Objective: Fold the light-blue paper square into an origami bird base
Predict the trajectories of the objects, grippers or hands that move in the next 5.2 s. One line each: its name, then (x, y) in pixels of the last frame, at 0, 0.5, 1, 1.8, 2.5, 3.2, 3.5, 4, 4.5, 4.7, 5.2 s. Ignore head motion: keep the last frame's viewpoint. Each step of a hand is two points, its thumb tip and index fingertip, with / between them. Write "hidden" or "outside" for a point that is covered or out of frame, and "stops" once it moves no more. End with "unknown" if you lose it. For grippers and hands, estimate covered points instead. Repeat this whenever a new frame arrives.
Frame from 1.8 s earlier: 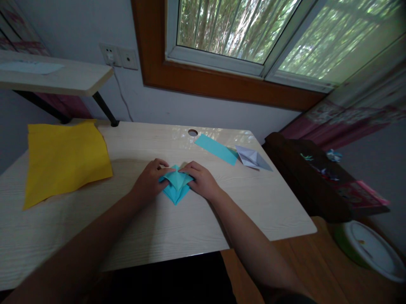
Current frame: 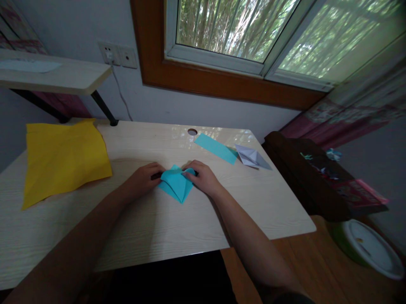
folded light-blue origami paper: (177, 183) (176, 184) (178, 185) (178, 183) (178, 183) (178, 182) (178, 181) (175, 176) (176, 173) stops
left hand: (163, 178)/(167, 177) (164, 181)/(169, 176) (171, 181)/(168, 177) (170, 184)/(171, 173) (170, 184)/(170, 173) (172, 178)/(170, 171) (172, 179)/(170, 169) (169, 174)/(161, 173) (170, 176)/(169, 175) (172, 179)/(173, 175) (172, 189)/(176, 179)
right hand: (184, 173)/(182, 172) (184, 174)/(182, 173) (183, 175)/(181, 172) (193, 172)/(183, 164) (188, 177)/(181, 167) (181, 181)/(179, 163) (181, 180)/(184, 160) (181, 175)/(191, 170) (179, 177)/(181, 178) (179, 179)/(179, 177) (177, 187)/(177, 178)

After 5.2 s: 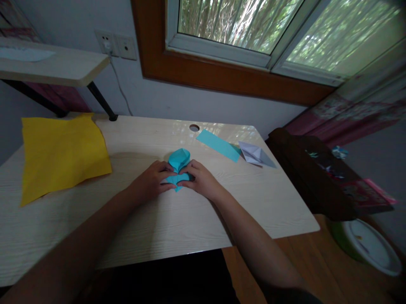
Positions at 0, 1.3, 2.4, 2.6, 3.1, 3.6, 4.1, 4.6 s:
left hand: (173, 186)/(178, 176) (169, 177)/(175, 176) (169, 169)/(167, 161) (171, 170)/(169, 162) (166, 175)/(163, 173) (163, 172)/(164, 171) (165, 177)/(163, 174) (167, 178)/(165, 175)
right hand: (178, 185)/(179, 175) (184, 176)/(183, 168) (181, 174)/(182, 166) (181, 176)/(181, 164) (182, 179)/(185, 170) (181, 180)/(184, 170) (182, 183)/(180, 174) (181, 181)/(178, 172)

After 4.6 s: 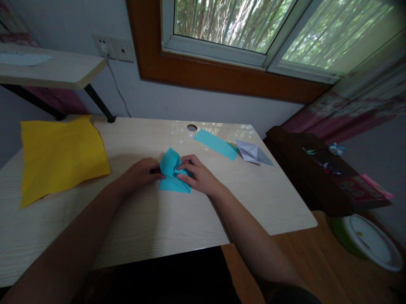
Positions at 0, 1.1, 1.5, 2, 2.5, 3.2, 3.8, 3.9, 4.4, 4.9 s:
folded light-blue origami paper: (173, 174) (166, 177) (165, 177) (166, 177) (166, 177) (165, 176) (167, 180) (166, 179) (168, 182) (168, 184)
left hand: (165, 177)/(163, 174) (156, 160)/(158, 158) (151, 157)/(155, 154) (150, 153)/(154, 155) (151, 153)/(154, 156) (152, 154)/(157, 155) (159, 156)/(156, 160) (159, 156)/(157, 160) (159, 159)/(159, 161) (159, 159)/(160, 161)
right hand: (179, 180)/(176, 171) (173, 191)/(170, 177) (173, 191)/(169, 177) (173, 191)/(169, 175) (173, 191)/(167, 169) (173, 190)/(169, 175) (179, 167)/(173, 162) (178, 165)/(172, 162) (170, 161)/(170, 161) (165, 165)/(166, 162)

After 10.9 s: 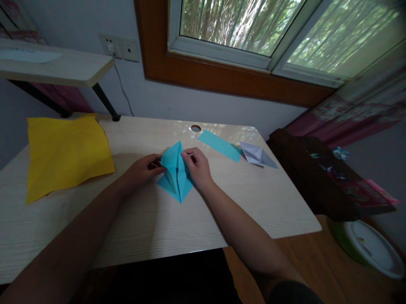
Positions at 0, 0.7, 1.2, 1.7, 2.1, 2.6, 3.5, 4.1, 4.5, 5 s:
folded light-blue origami paper: (176, 173) (176, 171) (175, 168) (173, 168) (172, 173) (171, 173) (167, 170) stops
left hand: (166, 169)/(168, 160) (172, 176)/(169, 171) (172, 174)/(169, 169) (171, 176)/(168, 150) (167, 174)/(165, 151) (164, 167)/(163, 159) (153, 159)/(157, 151) (141, 158)/(146, 159) (148, 156)/(146, 154) (156, 157)/(155, 150)
right hand: (183, 154)/(183, 156) (177, 159)/(177, 154) (175, 168)/(177, 161) (175, 171)/(176, 172) (174, 175)/(176, 176) (175, 177)/(177, 175) (174, 175)/(167, 167) (171, 176)/(164, 168) unknown

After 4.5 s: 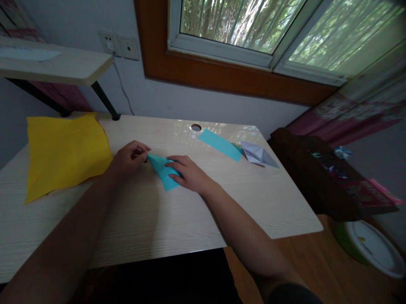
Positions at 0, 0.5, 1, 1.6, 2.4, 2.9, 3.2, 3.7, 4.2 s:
left hand: (148, 155)/(146, 153) (156, 156)/(155, 149) (154, 152)/(151, 139) (156, 154)/(158, 145) (156, 151)/(158, 152) (153, 149)/(156, 149) (160, 156)/(159, 149) (155, 151)/(152, 147) (156, 155)/(152, 145)

